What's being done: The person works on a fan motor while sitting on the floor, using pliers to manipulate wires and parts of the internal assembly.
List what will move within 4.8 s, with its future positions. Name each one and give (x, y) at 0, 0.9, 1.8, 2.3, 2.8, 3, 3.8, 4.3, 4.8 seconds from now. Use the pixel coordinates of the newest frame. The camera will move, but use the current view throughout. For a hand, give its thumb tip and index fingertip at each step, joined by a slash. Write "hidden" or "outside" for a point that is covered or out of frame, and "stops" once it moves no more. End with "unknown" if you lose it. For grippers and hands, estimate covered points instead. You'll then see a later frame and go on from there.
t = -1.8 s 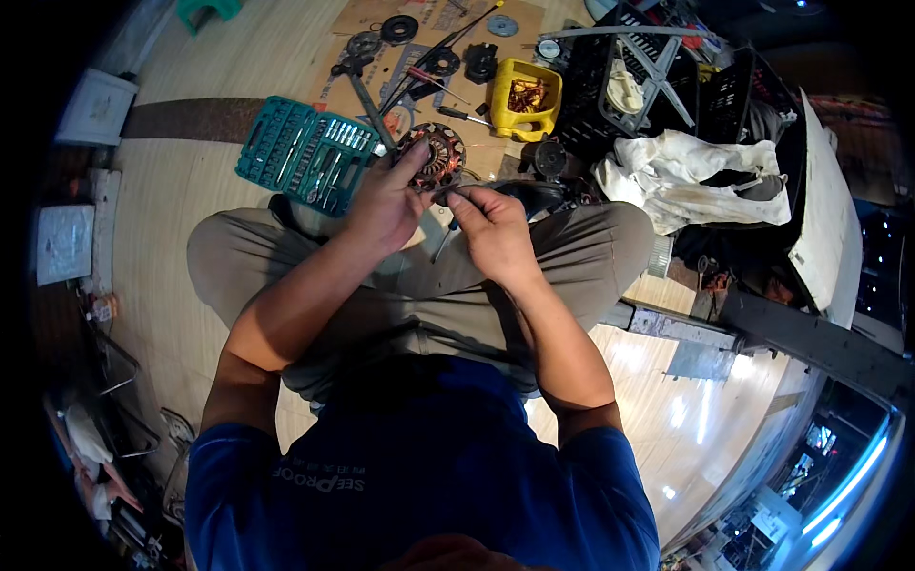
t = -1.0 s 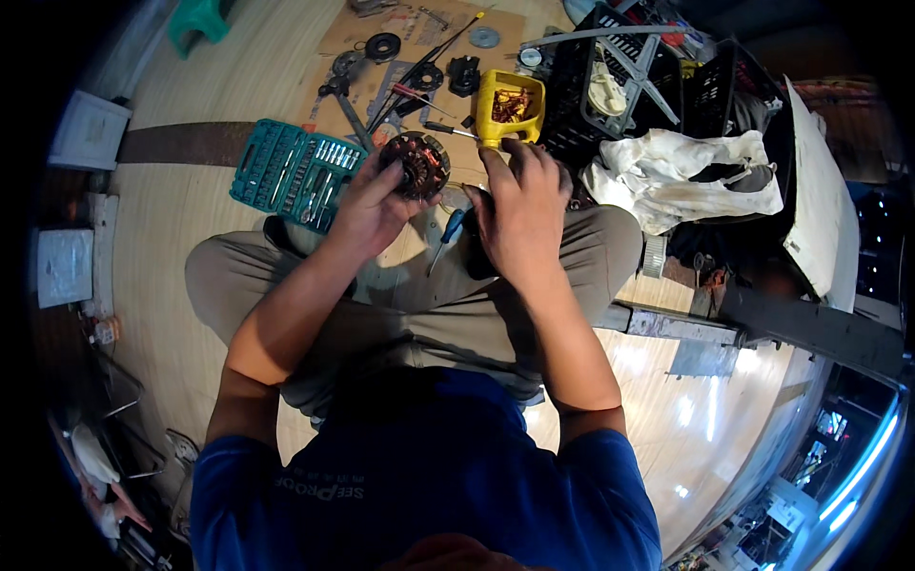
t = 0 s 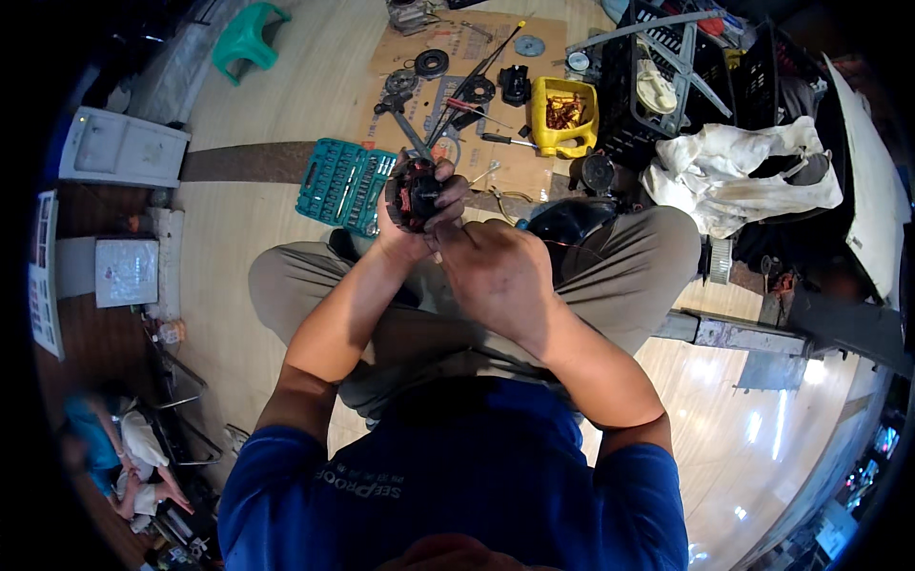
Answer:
copper-wound motor armature: (415, 194) (411, 193) (415, 208) (432, 196) (469, 195) (471, 195) (471, 189) (473, 197) (462, 177)
left hand: (399, 149)/(437, 176) (392, 144)/(426, 174) (398, 162)/(431, 181) (410, 157)/(436, 160) (465, 188)/(469, 166) (461, 195)/(467, 162) (460, 191)/(467, 154) (455, 181)/(477, 166) (429, 144)/(472, 151)
right hand: (453, 256)/(446, 233) (459, 221)/(460, 204) (434, 232)/(439, 224) (460, 208)/(459, 209) (491, 196)/(485, 204) (495, 194)/(487, 200) (508, 184)/(504, 173) (502, 183)/(498, 181) (487, 173)/(484, 161)

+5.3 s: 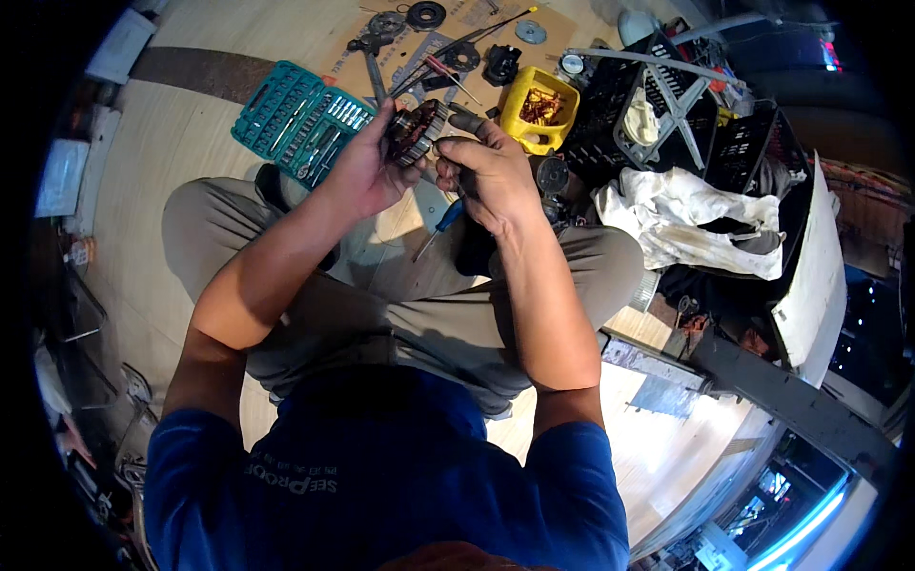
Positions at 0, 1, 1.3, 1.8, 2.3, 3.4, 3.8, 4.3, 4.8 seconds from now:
copper-wound motor armature: (416, 133) (443, 140) (436, 128) (456, 105) (447, 112) (432, 103) (418, 106) (418, 109) (430, 109)
left hand: (384, 101)/(420, 119) (431, 112)/(446, 110) (416, 94)/(438, 102) (405, 87)/(438, 91) (399, 96)/(431, 99) (421, 118)/(414, 79) (434, 141)/(412, 82) (431, 146)/(399, 70) (396, 115)/(396, 80)
right hand: (446, 145)/(449, 126) (514, 120)/(509, 124) (451, 106)/(445, 118) (485, 80)/(467, 77) (497, 78)/(468, 89) (464, 96)/(458, 84) (448, 108)/(445, 88) (462, 101)/(450, 93) (470, 98)/(456, 93)

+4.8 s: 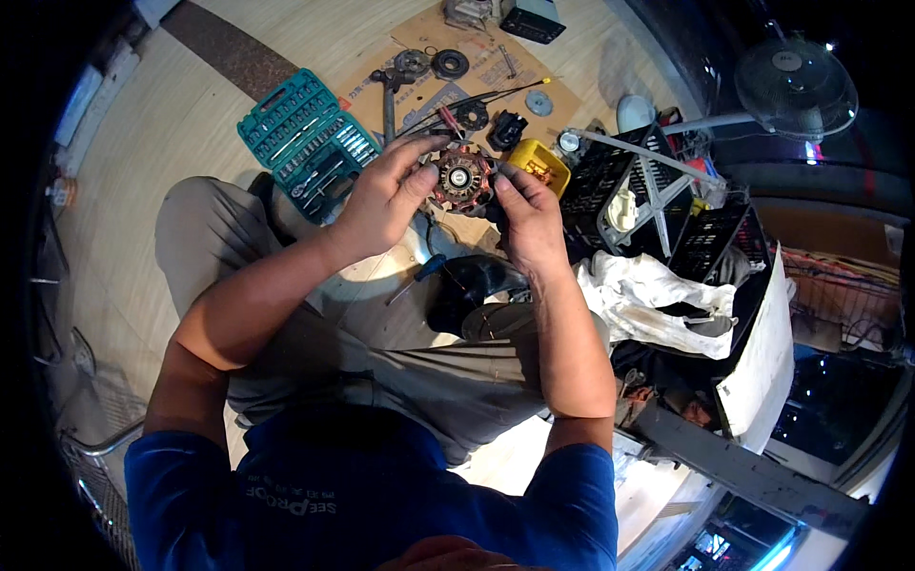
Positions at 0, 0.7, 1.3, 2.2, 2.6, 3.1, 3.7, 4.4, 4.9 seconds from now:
copper-wound motor armature: (460, 178) (466, 176) (466, 177) (465, 183) (473, 180) (490, 178) (501, 179) stops
left hand: (434, 179)/(438, 143) (404, 140)/(435, 140) (395, 127)/(438, 139) (430, 163)/(438, 150) (438, 174)/(447, 154) (445, 202)/(452, 159) (437, 190)/(446, 158) (438, 202)/(442, 193) (432, 198)/(433, 189)
right hand: (497, 176)/(482, 166) (505, 174)/(492, 160) (505, 176)/(488, 163) (497, 177)/(481, 168) (507, 174)/(491, 163) (525, 171)/(514, 156) (537, 170)/(524, 154) stops

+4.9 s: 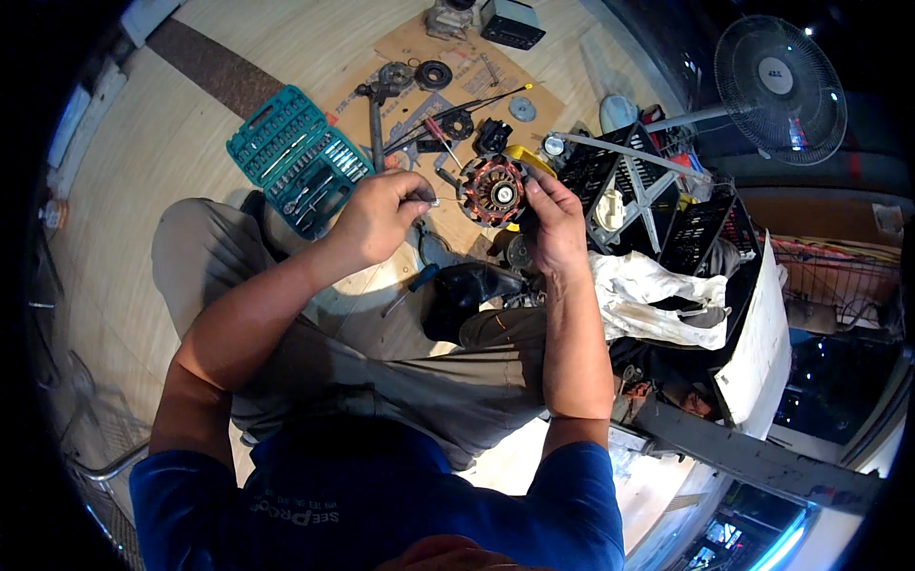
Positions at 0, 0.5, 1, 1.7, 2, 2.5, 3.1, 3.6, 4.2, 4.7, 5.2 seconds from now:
copper-wound motor armature: (492, 191) (487, 190) (478, 188) (446, 194) (440, 187) (426, 171) (423, 178) (421, 181) (416, 167) (431, 175) (429, 174)
left hand: (425, 209)/(426, 200) (424, 208)/(426, 185) (434, 221)/(430, 183) (422, 194)/(437, 178) (415, 187)/(432, 182) (407, 178)/(415, 170) (401, 176)/(415, 174) (395, 168)/(411, 172) (388, 161)/(409, 161) (400, 171)/(418, 162) (397, 168)/(416, 161)
right hand: (528, 179)/(514, 164) (524, 183)/(513, 163) (514, 183)/(504, 165) (489, 190)/(471, 176) (484, 185)/(464, 189) (430, 223)/(425, 225) (428, 236)/(430, 233) (423, 234)/(424, 236) (433, 227)/(429, 238) (460, 200)/(448, 199) (456, 205)/(450, 202)

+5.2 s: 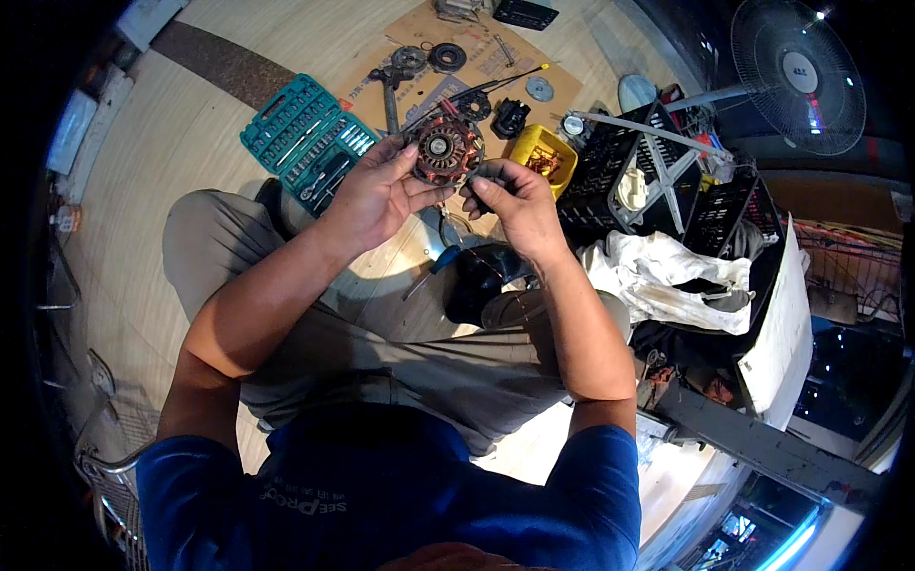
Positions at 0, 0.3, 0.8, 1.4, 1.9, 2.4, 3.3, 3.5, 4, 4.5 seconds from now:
copper-wound motor armature: (445, 150) (445, 149) (440, 158) (428, 171) (440, 176) (450, 182) stops
left hand: (411, 145)/(431, 137) (409, 148)/(430, 141) (407, 157)/(436, 159) (413, 166)/(436, 171) (411, 150)/(432, 145) (417, 154)/(437, 146) (417, 147)/(438, 140) (420, 148)/(441, 141) (422, 147)/(443, 145) (436, 165)/(453, 156)
right hand: (474, 180)/(467, 178) (473, 182)/(467, 180) (478, 173)/(469, 172) (469, 177)/(461, 170) (471, 205)/(466, 199) (483, 198)/(477, 197) (487, 194)/(477, 192) stops

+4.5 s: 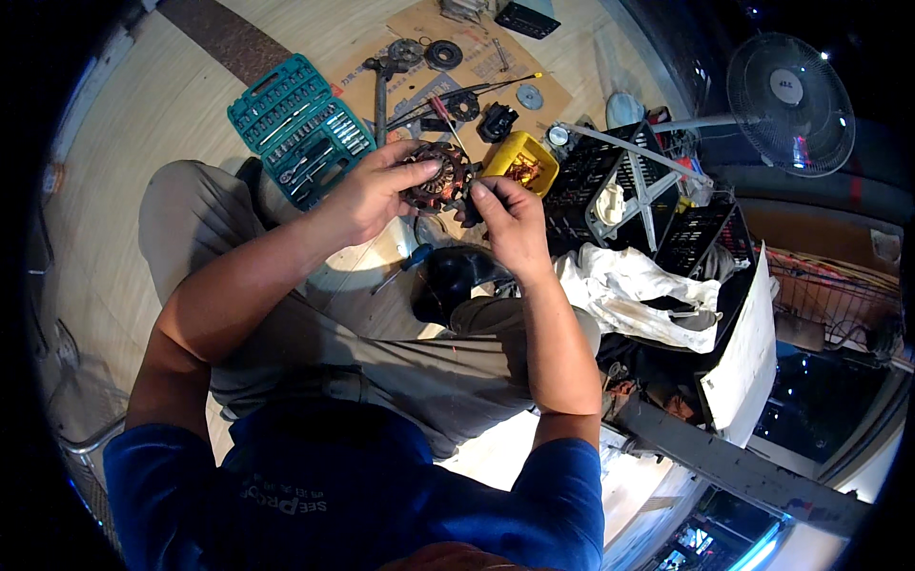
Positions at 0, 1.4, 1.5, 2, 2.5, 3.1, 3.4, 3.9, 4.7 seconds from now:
left hand: (427, 161)/(443, 154) (409, 147)/(454, 194) (408, 145)/(454, 198) (412, 155)/(456, 206) (397, 144)/(452, 195) (398, 144)/(449, 186) (396, 144)/(442, 194) (400, 143)/(447, 191) (409, 148)/(448, 168)
right hand: (472, 189)/(465, 196) (472, 179)/(460, 182) (474, 176)/(466, 175) (472, 182)/(467, 172) (472, 183)/(468, 170) (468, 188)/(463, 180) (450, 192)/(447, 180) (442, 191)/(443, 182) (441, 197)/(444, 195)

